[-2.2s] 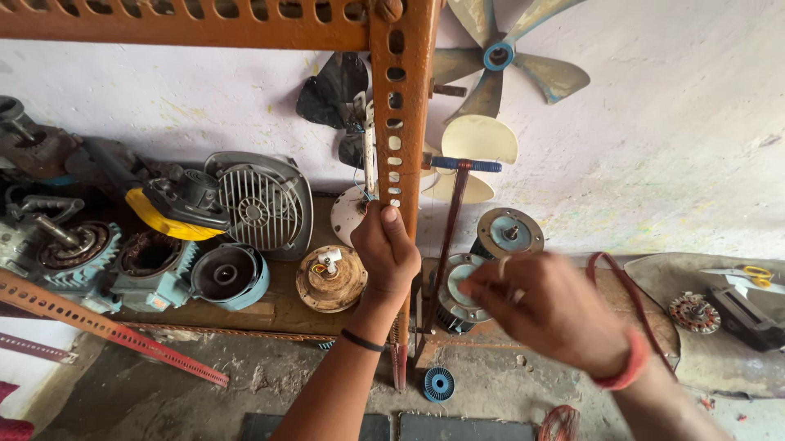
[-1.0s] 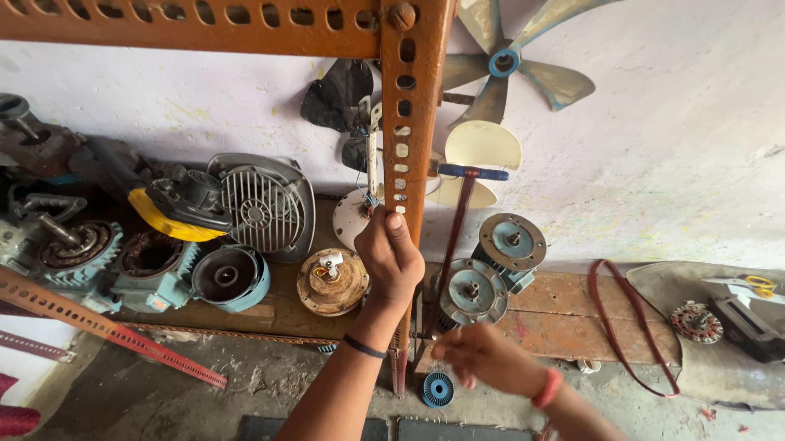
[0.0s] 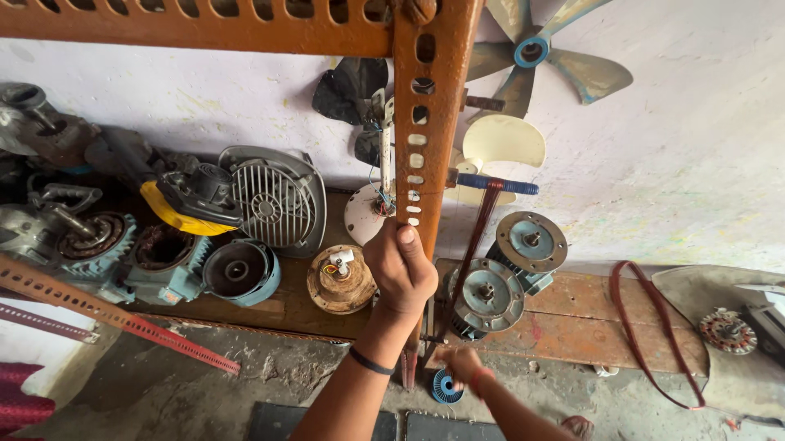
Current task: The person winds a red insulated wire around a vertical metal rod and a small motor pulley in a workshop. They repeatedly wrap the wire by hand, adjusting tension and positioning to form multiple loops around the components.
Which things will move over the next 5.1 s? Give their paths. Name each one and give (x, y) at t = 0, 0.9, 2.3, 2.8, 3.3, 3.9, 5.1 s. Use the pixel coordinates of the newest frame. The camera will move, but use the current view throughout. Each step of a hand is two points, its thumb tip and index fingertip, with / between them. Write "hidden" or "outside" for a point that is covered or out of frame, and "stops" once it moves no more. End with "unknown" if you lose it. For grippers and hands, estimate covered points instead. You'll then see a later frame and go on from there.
red insulated winding wire: (472, 250) (468, 261) (467, 263) (469, 252) (465, 254) (463, 255) (460, 278)
right hand: (438, 355)/(435, 359) (502, 148)/(505, 150) (505, 149)/(508, 146) (439, 332)/(436, 338) (452, 362)/(447, 365) (473, 166)/(470, 163) (490, 268)/(501, 282)

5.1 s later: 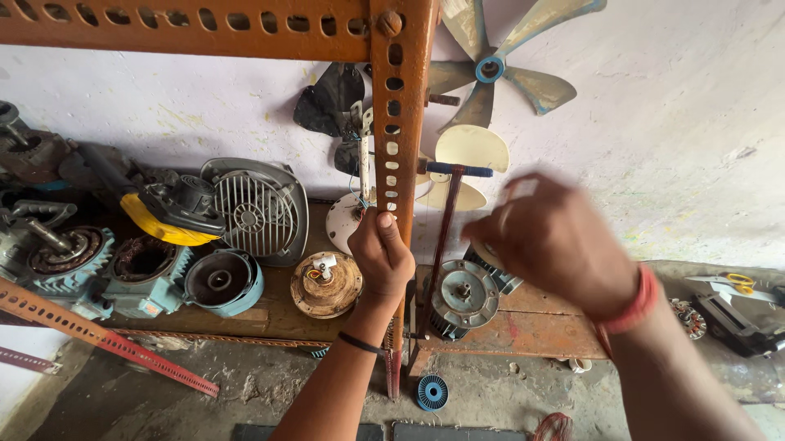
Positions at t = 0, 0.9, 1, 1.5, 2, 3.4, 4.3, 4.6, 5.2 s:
left hand: (383, 212)/(393, 223) (383, 209)/(391, 220) (382, 210)/(391, 220) (380, 217)/(391, 227) (381, 213)/(390, 220) (331, 415)/(327, 418) (483, 415)/(480, 406) (469, 424)/(470, 410) (443, 436)/(444, 431)
right hand: (465, 229)/(475, 241) (416, 371)/(415, 380) (418, 377)/(417, 385) (462, 229)/(476, 235) (432, 242)/(431, 249) (421, 334)/(421, 341) (448, 302)/(441, 310) (460, 146)/(458, 144) (412, 363)/(413, 368)

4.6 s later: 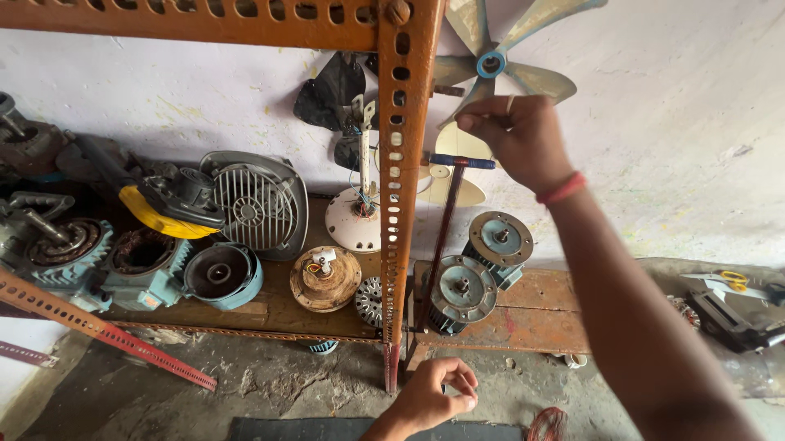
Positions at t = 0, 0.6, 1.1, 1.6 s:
left hand: (472, 405)/(472, 392) (444, 421)/(445, 417) (456, 408)/(458, 397) (446, 420)/(450, 408)
right hand: (467, 129)/(464, 127) (413, 351)/(414, 356) (456, 237)/(483, 259) (447, 231)/(442, 235)

